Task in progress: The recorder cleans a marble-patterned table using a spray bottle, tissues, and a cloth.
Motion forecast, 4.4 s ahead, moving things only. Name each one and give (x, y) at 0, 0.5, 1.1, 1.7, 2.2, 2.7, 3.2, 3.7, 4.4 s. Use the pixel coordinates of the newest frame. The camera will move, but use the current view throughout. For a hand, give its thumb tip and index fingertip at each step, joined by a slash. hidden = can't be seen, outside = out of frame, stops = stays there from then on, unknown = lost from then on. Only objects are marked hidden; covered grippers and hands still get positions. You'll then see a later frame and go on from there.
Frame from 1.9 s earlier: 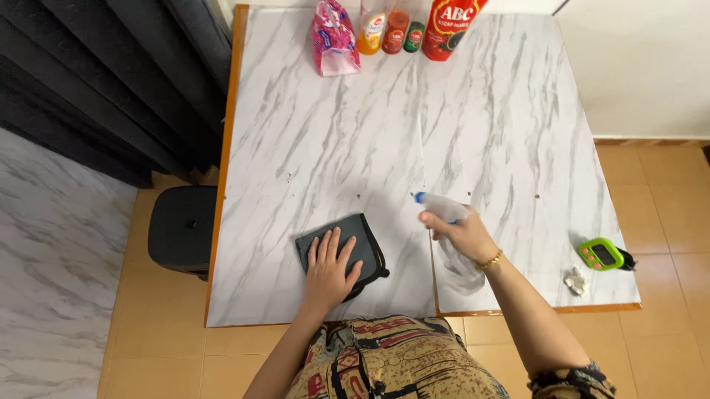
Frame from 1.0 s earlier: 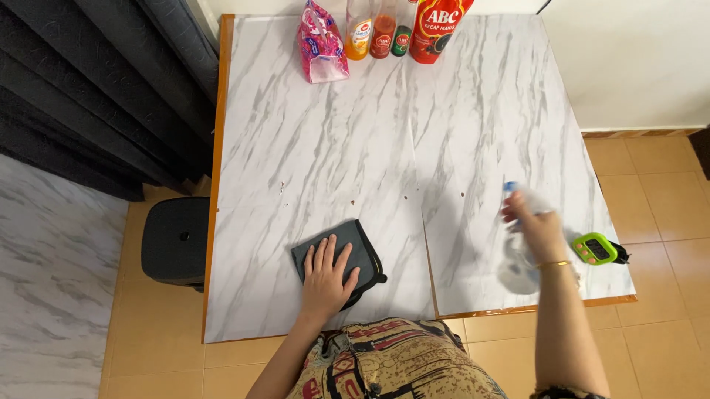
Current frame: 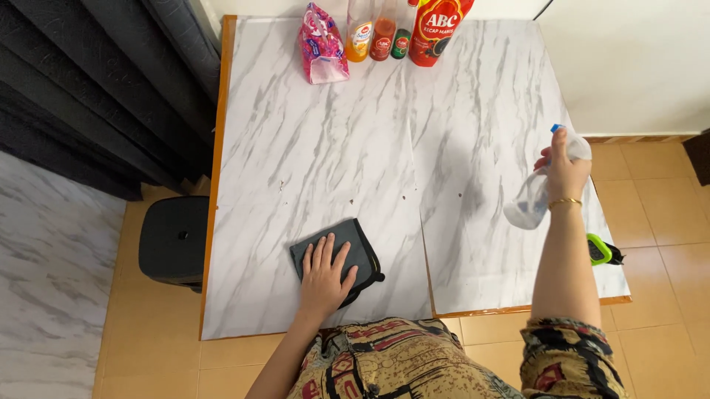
clear spray bottle with blue nozzle: (546, 180) (485, 240) (527, 299) (463, 308) (480, 278) (335, 269) (293, 306) (322, 283) (399, 207)
dark gray folded cloth: (336, 259) (336, 259) (336, 259) (329, 242) (308, 238) (314, 242) (300, 246) (421, 237) (499, 149)
left hand: (354, 268)/(345, 244) (355, 269)/(346, 244) (358, 279)/(346, 249) (347, 254)/(334, 228) (334, 248)/(311, 220) (360, 282)/(348, 251) (318, 308)/(304, 282) (346, 291)/(332, 265) (419, 215)/(397, 195)
right hand: (559, 130)/(551, 141) (465, 207)/(457, 208) (504, 249)/(502, 260) (433, 281)/(436, 276) (457, 260)/(455, 255) (341, 281)/(333, 235) (290, 285)/(261, 249) (405, 238)/(400, 217) (483, 144)/(488, 129)

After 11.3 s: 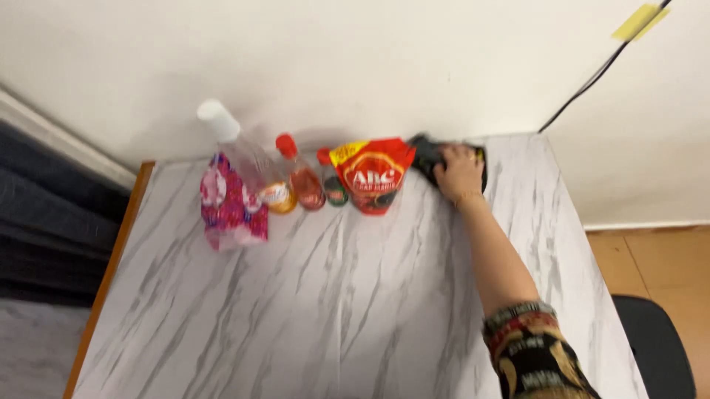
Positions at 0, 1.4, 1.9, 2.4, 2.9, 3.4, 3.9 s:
clear spray bottle with blue nozzle: hidden hidden (342, 378) (332, 378) (346, 376) (348, 367) (347, 358)
dark gray folded cloth: (447, 163) (460, 201) (460, 215) (438, 225) (432, 247) (418, 280) (442, 282)
right hand: (434, 166)/(433, 147) (449, 216)/(458, 200) (451, 226)/(446, 199) (431, 225)/(433, 198) (435, 245)/(422, 217) (425, 278)/(418, 250) (452, 285)/(442, 259)

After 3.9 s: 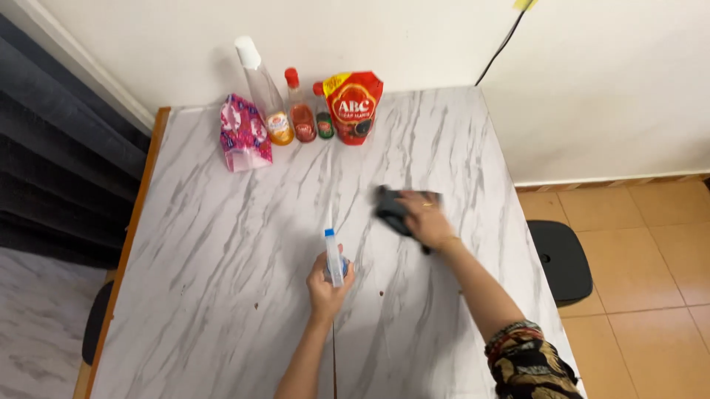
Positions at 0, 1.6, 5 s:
clear spray bottle with blue nozzle: (336, 260) (343, 274) hidden
dark gray folded cloth: (406, 213) (457, 187) (488, 133)
left hand: (352, 265)/(340, 249) (357, 278)/(345, 265) unknown
right hand: (414, 214)/(404, 195) (451, 186)/(461, 170) (483, 137)/(490, 122)

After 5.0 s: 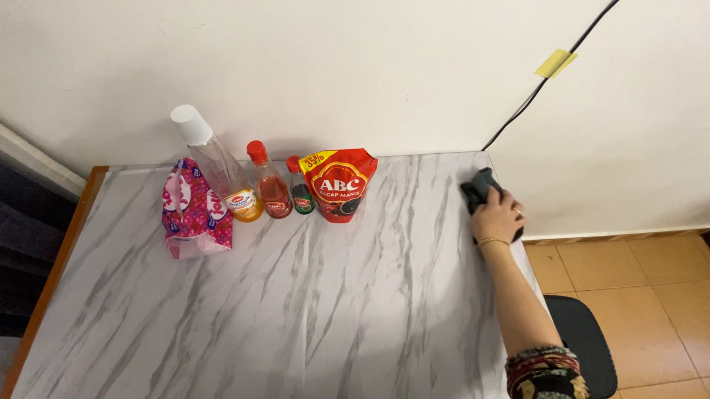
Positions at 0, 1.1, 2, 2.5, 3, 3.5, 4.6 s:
clear spray bottle with blue nozzle: hidden hidden outside outside outside outside (361, 318)
dark gray folded cloth: (489, 202) (434, 231) (467, 261) (473, 289) (472, 282) (471, 284) (461, 302)
right hand: (484, 207)/(491, 189) (439, 236)/(442, 215) (470, 260)/(467, 238) (472, 298)/(464, 274) (473, 295)/(468, 272) (472, 295)/(467, 272) (452, 310)/(449, 283)

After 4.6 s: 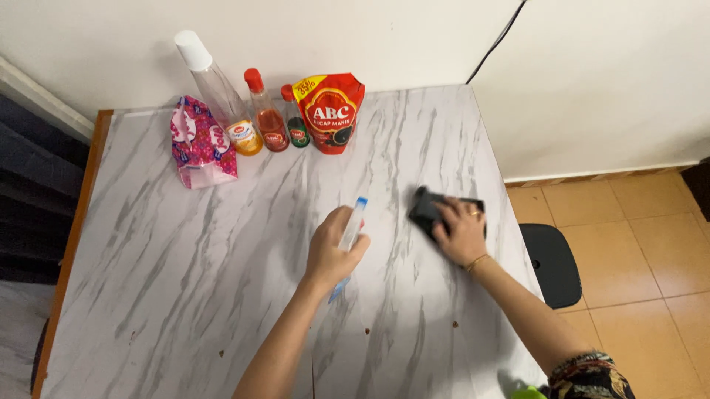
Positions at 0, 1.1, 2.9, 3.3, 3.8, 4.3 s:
clear spray bottle with blue nozzle: (355, 219) (356, 185) (284, 298) (303, 273) stops
dark gray folded cloth: (445, 219) (400, 183) (399, 177) (379, 187) (406, 156) (424, 119)
left hand: (361, 235)/(357, 227) (308, 313)/(306, 302) (244, 320)/(244, 294) (263, 292)/(242, 265) (228, 307)/(228, 288) (314, 301)/(327, 301)
right hand: (437, 226)/(435, 204) (401, 187)/(402, 164) (397, 179)/(391, 158) (389, 189)/(376, 164) (408, 163)/(399, 143) (408, 123)/(407, 101)

